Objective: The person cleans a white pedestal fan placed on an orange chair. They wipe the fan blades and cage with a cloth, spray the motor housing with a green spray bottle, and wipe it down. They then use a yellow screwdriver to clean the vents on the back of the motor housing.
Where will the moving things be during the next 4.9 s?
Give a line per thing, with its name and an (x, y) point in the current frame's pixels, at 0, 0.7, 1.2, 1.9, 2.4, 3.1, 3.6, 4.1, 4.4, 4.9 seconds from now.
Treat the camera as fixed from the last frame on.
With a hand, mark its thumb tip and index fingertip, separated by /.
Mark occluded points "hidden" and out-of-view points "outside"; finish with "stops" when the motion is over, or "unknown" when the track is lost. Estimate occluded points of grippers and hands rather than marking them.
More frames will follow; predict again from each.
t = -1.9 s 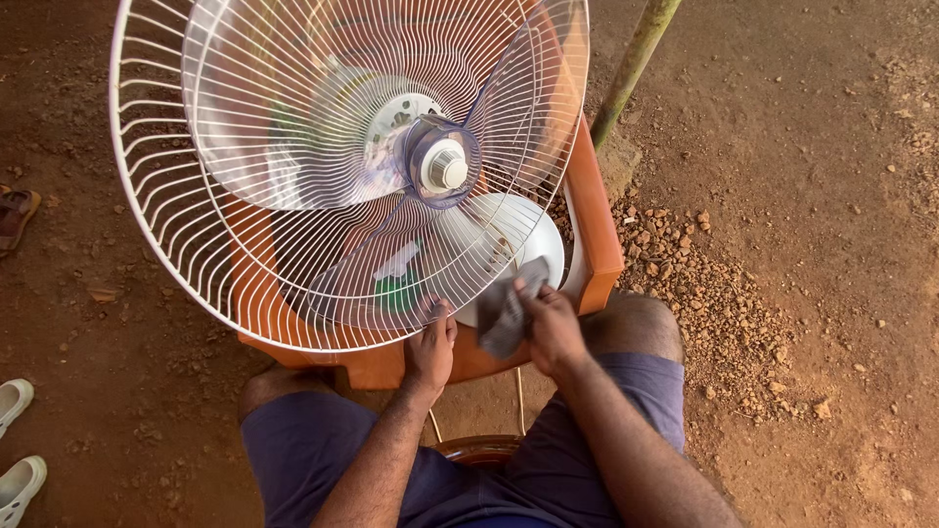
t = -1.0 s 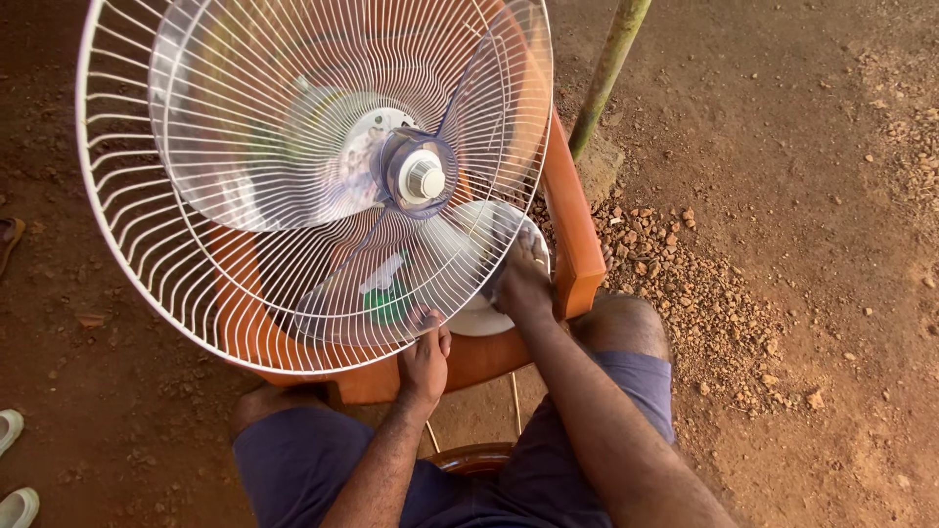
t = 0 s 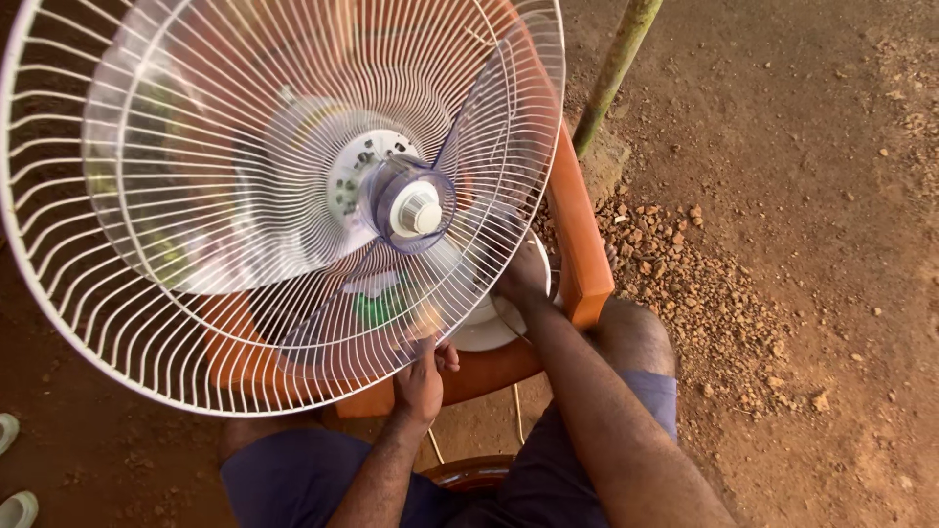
white pedestal fan: (379, 197) (376, 205) (367, 216) (400, 188) (400, 189) (390, 188) (395, 188) (390, 185) stops
grey cloth: (493, 249) (515, 236) (473, 235) (477, 325) (482, 303) (480, 320) (497, 305) (513, 288) (506, 352) (472, 327)
right hand: (488, 261)/(489, 233) (495, 245)/(515, 219) (463, 230)/(460, 209) (472, 361)/(457, 330) (483, 324)/(473, 304) (492, 376)/(472, 310) (504, 331)/(502, 287) (507, 310)/(503, 312) (517, 335)/(517, 322) (513, 279)/(474, 278)

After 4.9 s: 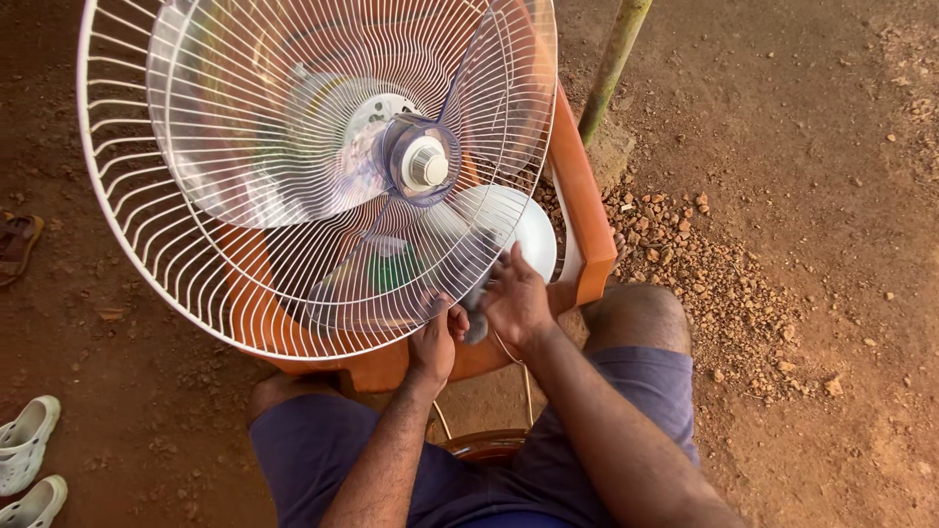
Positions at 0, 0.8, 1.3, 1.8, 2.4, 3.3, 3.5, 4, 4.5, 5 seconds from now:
white pedestal fan: (393, 155) (390, 149) (388, 161) (438, 143) (452, 135) (445, 142) (432, 155) (428, 153) stops
grey cloth: (477, 293) (499, 290) (482, 303) (491, 289) (497, 287) (500, 295) (492, 308) (490, 248) (488, 252) (400, 312)
left hand: (442, 293)/(459, 315) (440, 292)/(456, 311) (434, 303)/(451, 323) (470, 285)/(482, 301) (481, 294)/(478, 286) (458, 300)/(473, 312) (453, 306)/(466, 327) (445, 305)/(463, 318) (419, 327)/(421, 311) (414, 324)/(415, 299)
right hand: (515, 246)/(478, 246) (521, 270)/(503, 260) (504, 275)/(479, 267) (503, 253)/(472, 238) (506, 255)/(485, 236) (519, 262)/(503, 256) (495, 288)/(486, 281) (483, 255)/(479, 240) (478, 265)/(480, 276) (418, 342)/(395, 323)

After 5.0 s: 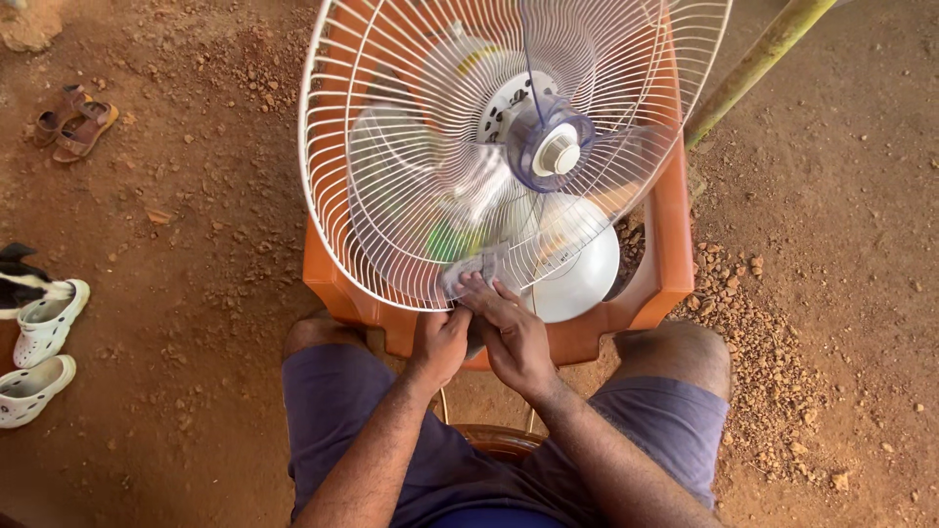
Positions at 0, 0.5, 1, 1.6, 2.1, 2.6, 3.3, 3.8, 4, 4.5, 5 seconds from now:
grey cloth: (469, 285) (530, 276) (481, 285) (471, 294) (505, 277) (469, 280) (481, 283) (500, 279) (476, 287) (483, 300) (495, 295)
left hand: (470, 301)/(475, 277) (468, 299)/(465, 267) (452, 280)/(472, 267) (447, 280)/(476, 275) (466, 283)/(470, 280) (411, 268)/(430, 253) (405, 272)/(422, 256) (405, 275)/(421, 253) (403, 274)/(432, 268) (407, 276)/(443, 277) (398, 280)/(420, 264)
right hand: (477, 318)/(462, 293) (528, 278)/(525, 260) (497, 307)/(490, 295) (487, 319)/(476, 303) (506, 297)/(510, 284) (450, 320)/(444, 290) (465, 299)/(449, 287) (512, 297)/(500, 284) (477, 307)/(482, 286) (472, 313)/(473, 278) (496, 309)/(488, 282)

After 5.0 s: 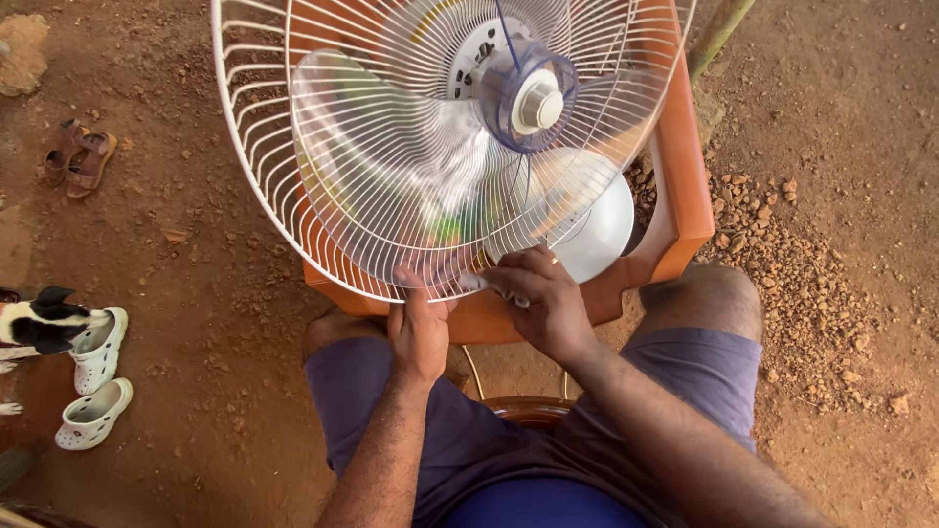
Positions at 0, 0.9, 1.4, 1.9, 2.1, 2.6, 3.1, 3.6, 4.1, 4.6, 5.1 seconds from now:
grey cloth: (496, 285) (477, 290) (472, 298) (547, 322) (541, 325) (536, 328) (536, 325) (527, 309) stops
green spray bottle: (448, 224) (448, 224) (448, 224) (448, 224) (448, 224) (448, 224) (461, 236) (467, 274) (522, 341) (543, 375) (538, 394)
left hand: (397, 281)/(419, 259) (399, 283)/(429, 255) (408, 280)/(435, 302) (432, 273)/(440, 253) (472, 322)/(444, 265) (437, 271)/(427, 259) (428, 270)/(418, 258) (432, 293)/(417, 277) (503, 321)/(474, 317) (510, 369)/(507, 361) (529, 348)/(508, 337)
right hand: (501, 297)/(487, 272) (493, 295)/(472, 289) (507, 308)/(473, 291) (551, 299)/(545, 300) (543, 292)/(538, 291) (520, 291)/(516, 297) (520, 293)/(518, 292) (566, 234)/(578, 217) (516, 349)/(523, 306) (500, 367)/(505, 350) (542, 362)/(540, 308)

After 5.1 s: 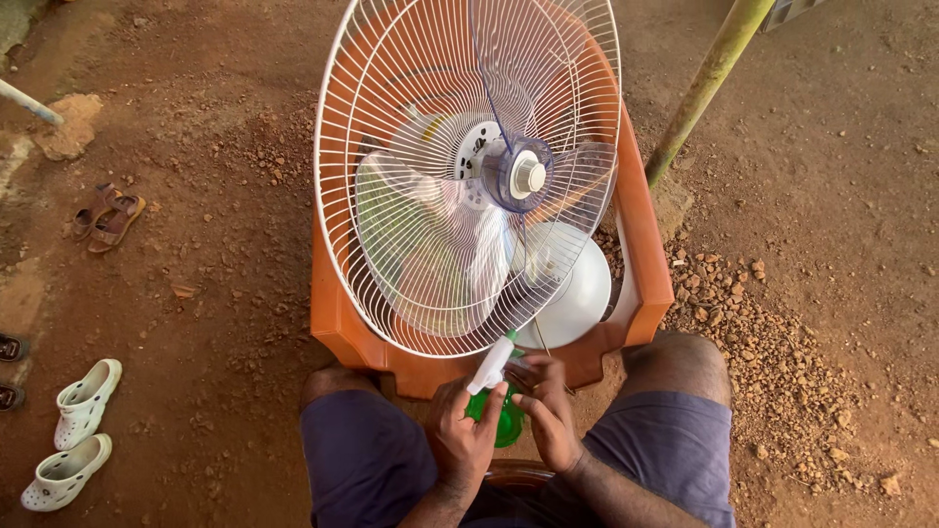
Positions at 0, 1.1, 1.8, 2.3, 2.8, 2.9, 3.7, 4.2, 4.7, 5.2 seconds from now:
white pedestal fan: (494, 169) (494, 169) (494, 169) (494, 169) (494, 169) (494, 169) (493, 172) (477, 194) (513, 204) (523, 195)
grey cloth: (516, 367) (516, 367) (505, 364) (451, 357) (399, 350) (395, 348) (424, 330) stops
green spray bottle: (496, 408) (526, 397) (535, 358) (500, 381) (414, 357) (407, 357) (405, 360) (387, 365) (370, 367) (377, 364)
left hand: (503, 387)/(484, 378) (431, 340)/(420, 329) (502, 331)/(494, 311) (440, 343)/(425, 331) (436, 364)/(434, 333) (450, 371)/(435, 337) (476, 361)/(465, 347) (467, 367)/(452, 352) (456, 363)/(439, 349) (457, 363)/(441, 346)
right hand: (515, 402)/(515, 352) (530, 371)/(550, 322) (548, 350)/(568, 310) (514, 377)/(526, 325) (445, 382)/(442, 362) (441, 381)/(437, 364) (474, 280)/(494, 252) (472, 264)/(490, 243) (511, 295)/(502, 279) (527, 294)/(525, 273)

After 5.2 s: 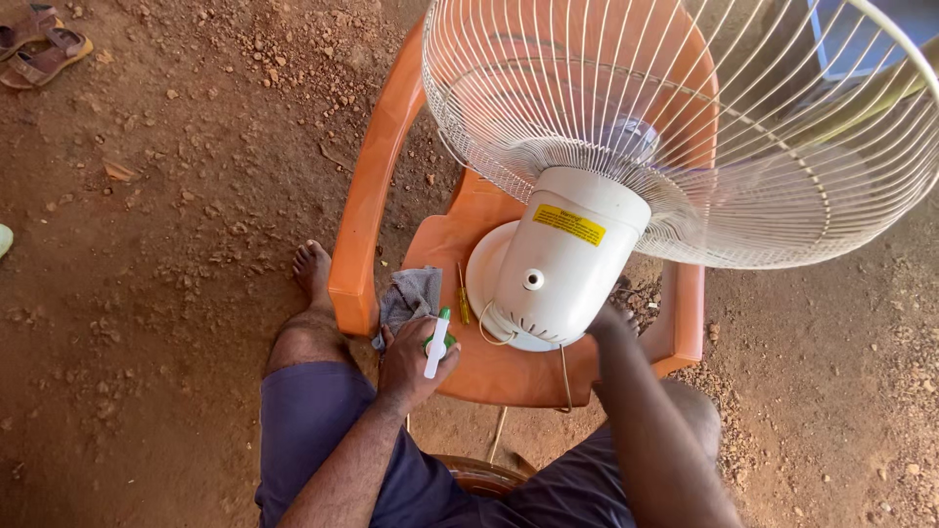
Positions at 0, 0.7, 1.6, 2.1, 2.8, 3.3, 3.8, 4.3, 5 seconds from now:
grey cloth: (409, 301) (409, 301) (409, 301) (409, 301) (433, 299) (432, 299) (436, 308) (436, 312) (433, 317)
green spray bottle: (437, 346) (441, 347) (451, 347) (475, 352) (539, 446) (586, 501) (579, 501) (580, 499) (572, 497)
left hand: (455, 348)/(442, 325) (458, 346)/(447, 325) (472, 350)/(459, 331) (479, 364)/(479, 327) (436, 337)/(427, 316) (436, 323)/(419, 314) (447, 330)/(412, 296) (438, 319)/(427, 296) (422, 308)/(415, 296)
right hand: (533, 296)/(535, 274) (533, 295)/(540, 268) (522, 336)/(546, 324) (453, 365)/(502, 313) (543, 431)/(540, 375) (623, 468)/(595, 427) (606, 482)/(593, 435) (613, 484)/(598, 445) (587, 500)/(572, 452)

